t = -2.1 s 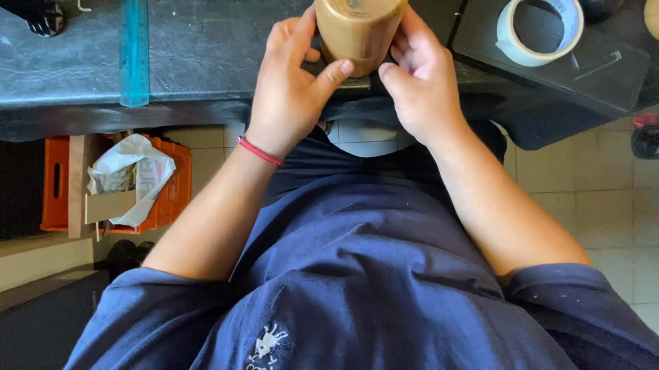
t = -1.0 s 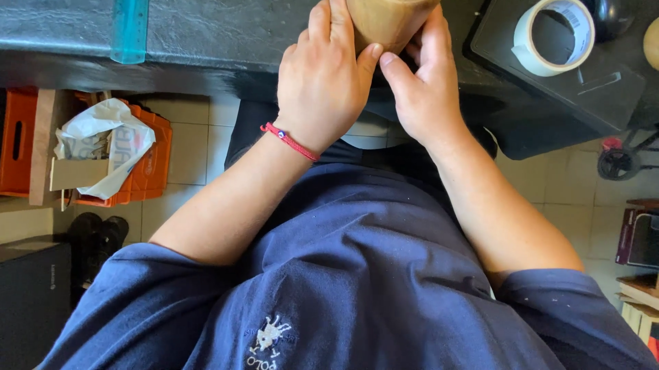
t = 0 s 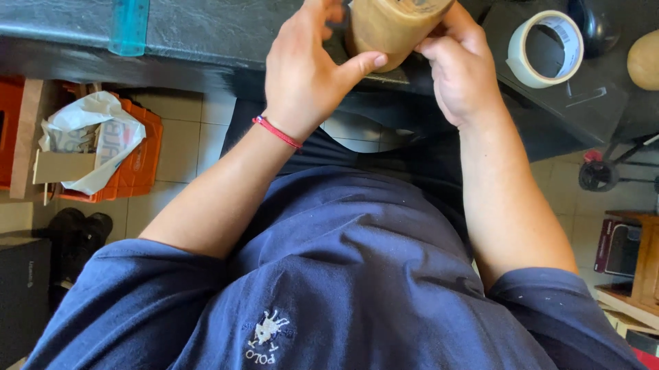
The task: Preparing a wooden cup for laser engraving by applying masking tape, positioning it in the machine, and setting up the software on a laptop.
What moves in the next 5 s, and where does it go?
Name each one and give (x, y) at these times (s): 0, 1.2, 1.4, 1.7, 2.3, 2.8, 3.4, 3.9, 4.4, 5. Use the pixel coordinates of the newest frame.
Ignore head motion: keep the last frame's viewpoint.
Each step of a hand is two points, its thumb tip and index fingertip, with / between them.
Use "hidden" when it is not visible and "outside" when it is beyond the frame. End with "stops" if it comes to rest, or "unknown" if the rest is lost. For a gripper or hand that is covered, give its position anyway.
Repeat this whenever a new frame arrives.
roll of white masking tape: (545, 49) (545, 49) (545, 49) (545, 49) (545, 49) (545, 50) (456, 108) (485, 133) (465, 146) (547, 63)
strip of white masking tape: hidden hidden hidden hidden hidden hidden hidden (396, 133) (389, 138) (380, 146)
left hand: (382, 60)/(339, 10) (394, 47)/(364, 5) (393, 54)/(360, 2) (395, 56)/(362, 0) (406, 54)/(366, 8) (402, 57)/outside (429, 150)/(426, 84) (340, 115)/(323, 124) (428, 172)/(398, 176) (376, 135)/(368, 110)
right hand: (419, 48)/(414, 20) (389, 52)/(416, 6) (382, 52)/(414, 7) (378, 52)/(409, 15) (370, 45)/(414, 4) (536, 86)/(555, 26) (463, 146)/(468, 141) (460, 146)/(465, 141) (439, 158)/(449, 176) (507, 69)/(543, 37)

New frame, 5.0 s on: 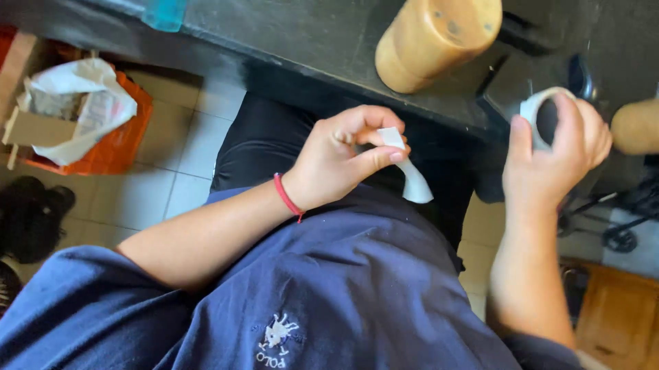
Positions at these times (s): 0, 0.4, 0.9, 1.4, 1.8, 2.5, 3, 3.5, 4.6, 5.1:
roll of white masking tape: (548, 119) (536, 135) stops
strip of white masking tape: (406, 166) (403, 111) (407, 95) (375, 96) (387, 93) (399, 104) (396, 121) (414, 98) (405, 96) (408, 91)
left hand: (404, 156)/(400, 132) (379, 105)/(359, 103) (375, 61)/(372, 65) (365, 50)/(369, 50) (359, 44)/(365, 49) (373, 76)/(368, 83) (342, 106)/(339, 105) (362, 91)/(358, 90) (361, 80)/(353, 82) (364, 76)/(357, 79)
right hand: (519, 118)/(555, 97) (433, 130)/(437, 138) (427, 124)/(427, 130) (378, 146)/(383, 145) (403, 139)/(411, 141) (432, 126)/(430, 130) (444, 129)/(447, 134) (455, 101)/(458, 106) (442, 108)/(443, 109) (448, 99)/(447, 101)

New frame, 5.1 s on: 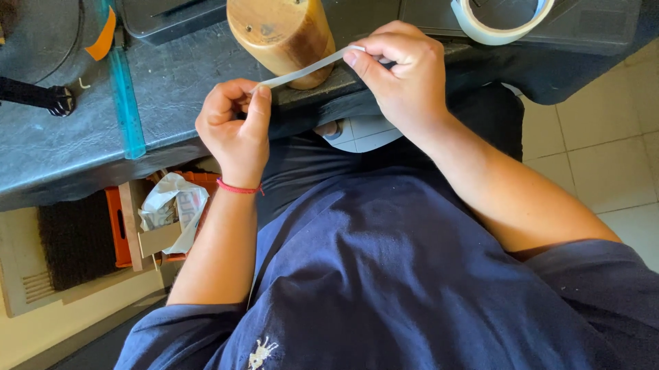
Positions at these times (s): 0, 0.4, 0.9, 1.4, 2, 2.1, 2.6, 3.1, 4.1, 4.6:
wooden cup (two joined halves): (281, 37) (281, 37) (281, 37) (283, 33) (284, 39) (289, 53) (329, 169) (314, 193) (311, 200) (320, 197)
strip of white masking tape: (306, 71) (301, 72) (302, 73) (299, 75) (293, 71) (293, 84) (334, 194) (298, 217) (318, 214) (329, 209)
left hand: (261, 87)/(257, 93) (261, 71)/(257, 73) (261, 77)/(244, 51) (318, 76)/outside (269, 79)/(262, 2) (273, 90)/(273, 23) (298, 173)/(289, 183) (321, 240)/(295, 137) (274, 196)/(321, 138) (301, 200)/(317, 131)
right hand: (346, 51)/(348, 52) (334, 35)/(337, 41) (334, 35)/(337, 29) (308, 78)/outside (312, 75)/outside (324, 95)/outside (355, 208)/(378, 96) (332, 235)/(348, 107) (360, 187)/(362, 164) (349, 195)/(323, 147)

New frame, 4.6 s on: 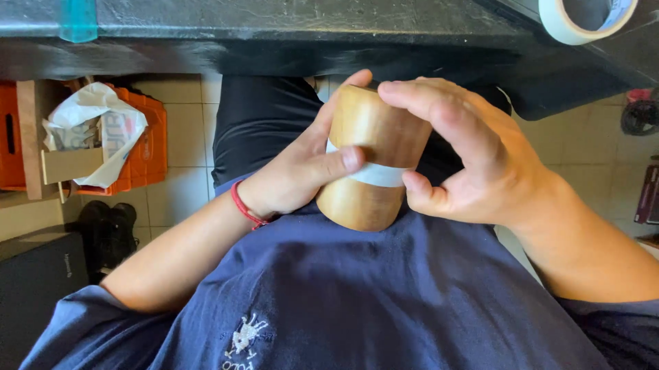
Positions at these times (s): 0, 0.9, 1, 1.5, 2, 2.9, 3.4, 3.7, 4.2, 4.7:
wooden cup (two joined halves): (373, 157) (406, 159) (411, 157) (396, 158) (393, 168) (409, 108) (428, 104) (403, 169) (452, 166) (446, 154)
strip of white masking tape: (373, 174) (401, 178) (403, 182) (413, 177) (372, 196) (387, 104) (405, 102) (331, 166) (350, 158) (366, 151)
left hand: (356, 155)/(365, 76) (409, 233)/(383, 79) (422, 245)/(378, 80) (422, 249)/(370, 80) (391, 221)/(356, 81) (381, 209)/outside (390, 222)/(390, 42) (391, 278)/(420, 111) (451, 289)/(445, 65) (436, 283)/(449, 68)
right hand: (398, 162)/(398, 96) (414, 186)/(517, 95) (414, 175)/(480, 105) (384, 170)/(376, 52) (456, 176)/(485, 51) (418, 202)/(568, 72) (458, 213)/outside (398, 252)/(456, 122) (510, 209)/(515, 48) (458, 88)/(422, 36)

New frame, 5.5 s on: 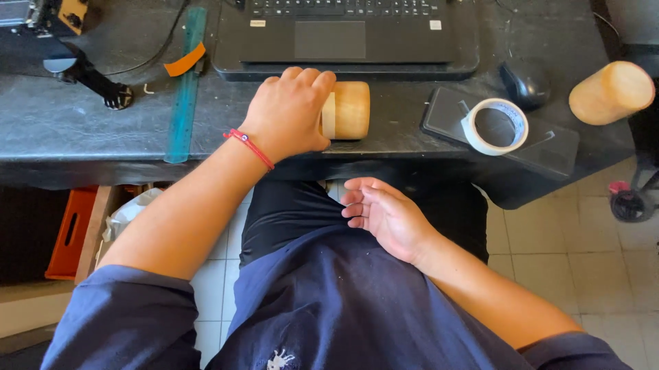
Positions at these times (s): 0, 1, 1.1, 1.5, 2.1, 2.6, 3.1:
wooden cup (two joined halves): (332, 111) (329, 126) (329, 120) (330, 108) (329, 130) (333, 206) (337, 206)
strip of white masking tape: (329, 115) (330, 138) (331, 129) (332, 112) (328, 119) (334, 206) (339, 205)
left hand: (316, 132)/(321, 96) (319, 161)/(294, 90) (317, 146)/(290, 83) (312, 136)/(280, 74) (261, 177)/(301, 174) (290, 187)/(309, 177) (323, 255)/(289, 161)
right hand: (365, 190)/(347, 186) (370, 183)/(360, 161) (372, 183)/(364, 157) (371, 187)/(359, 168) (381, 162)/(343, 173) (351, 194)/(347, 173) (357, 251)/(379, 148)

